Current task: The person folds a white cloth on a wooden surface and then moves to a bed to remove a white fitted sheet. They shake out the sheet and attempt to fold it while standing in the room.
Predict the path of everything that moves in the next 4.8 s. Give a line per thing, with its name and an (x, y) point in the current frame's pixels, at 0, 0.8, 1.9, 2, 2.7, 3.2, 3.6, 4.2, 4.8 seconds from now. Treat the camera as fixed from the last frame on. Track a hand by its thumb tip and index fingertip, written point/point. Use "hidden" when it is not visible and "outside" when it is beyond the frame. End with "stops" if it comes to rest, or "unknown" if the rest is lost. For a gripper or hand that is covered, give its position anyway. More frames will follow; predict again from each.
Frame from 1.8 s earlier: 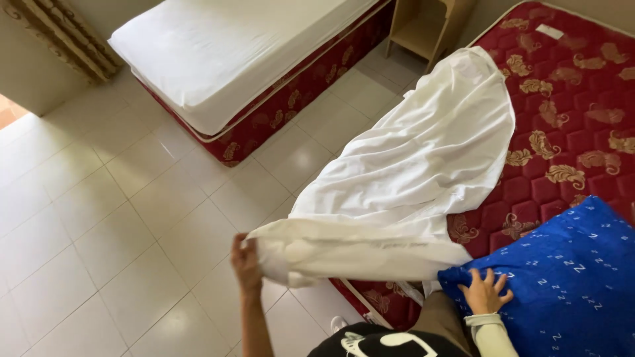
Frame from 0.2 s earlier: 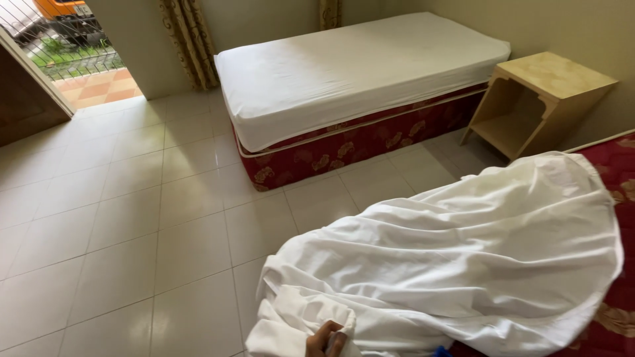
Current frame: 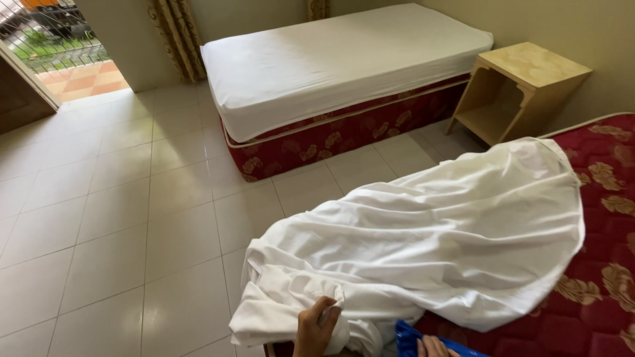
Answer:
white fitted sheet: (407, 248) (448, 263) (442, 277) (425, 260) (420, 274) (416, 263) (386, 261) (390, 259) (389, 268)
left hand: (338, 308)/(335, 306) outside outside outside (341, 345)/(335, 340) (367, 353)/(357, 346) outside outside outside
right hand: (417, 340)/(423, 337) outside/(399, 342) (428, 289)/(425, 277) (439, 293)/(439, 276) (423, 228)/(436, 220) (381, 333)/(367, 311) (379, 331)/(379, 322) (396, 308)/(397, 298) outside/(393, 356)

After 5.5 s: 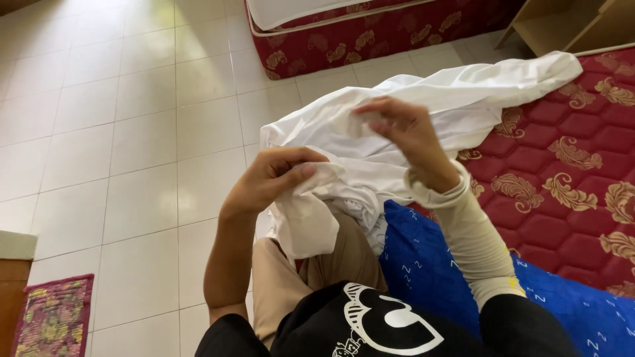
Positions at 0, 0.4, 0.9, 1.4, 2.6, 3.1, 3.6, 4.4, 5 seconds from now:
white fitted sheet: (372, 144) (376, 131) (364, 157) (369, 161) (384, 147) (382, 137) (384, 136) (386, 143) (381, 148)
left hand: (313, 167)/(323, 164) (301, 163)/(316, 155) (269, 185)/(265, 187) (343, 250)/(357, 245) (377, 207)/(377, 178) (364, 223)/(366, 200) (356, 213)/(362, 207) (319, 181)/(327, 176) (325, 176)/(331, 168)
right hand: (367, 127)/(358, 114) (351, 180)/(341, 177) (436, 164)/(429, 175) (396, 175)/(396, 132) (378, 214)/(374, 163) (381, 220)/(363, 185) (379, 220)/(362, 200) (380, 231)/(366, 226) (375, 245)/(357, 246)

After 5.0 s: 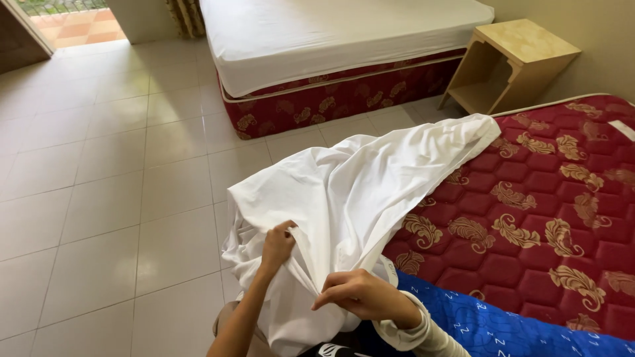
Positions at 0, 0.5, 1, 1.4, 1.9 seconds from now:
left hand: (291, 235)/(296, 228) (269, 237)/(277, 233) (256, 213)/(257, 207) (266, 207)/(272, 204) (238, 230)/(241, 242)
right hand: (334, 303)/(316, 306) (364, 265)/(354, 263) (374, 273)/(366, 271) (423, 261)/(414, 259) (397, 237)/(392, 226)

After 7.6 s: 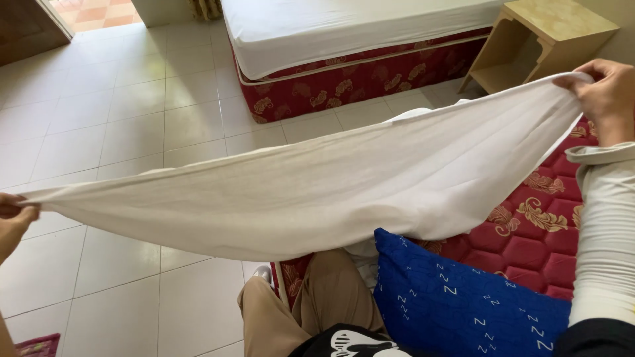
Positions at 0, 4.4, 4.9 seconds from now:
white fitted sheet: (332, 188) outside outside

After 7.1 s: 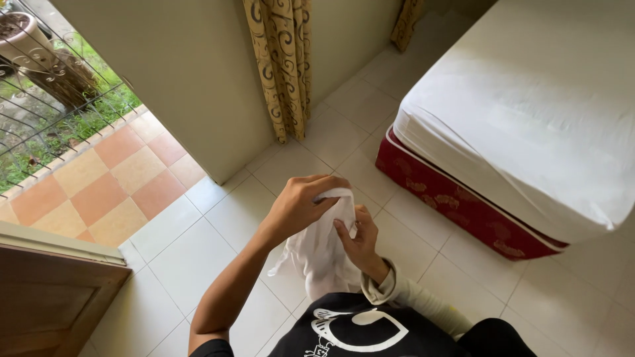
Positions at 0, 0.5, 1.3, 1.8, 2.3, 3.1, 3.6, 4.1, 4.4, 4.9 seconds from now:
white fitted sheet: (319, 253) (357, 295) (465, 265) (467, 270) (466, 277) (429, 271) (366, 252) (367, 265) (415, 278) (375, 285)
left hand: (337, 201)/(347, 186) (396, 251)/(411, 237) (459, 161)/(468, 150) (482, 175)/(487, 159) (427, 171)/(430, 156) (370, 144)/(368, 132) unknown
right hand: (335, 223)/(342, 212) (375, 276)/(388, 265) (517, 288)/(512, 279) (516, 302)/(490, 294) (551, 340)/(539, 342) outside (560, 345)/(545, 346) (575, 332)/(573, 337) (596, 307)/(592, 307) (552, 353)/(543, 348)

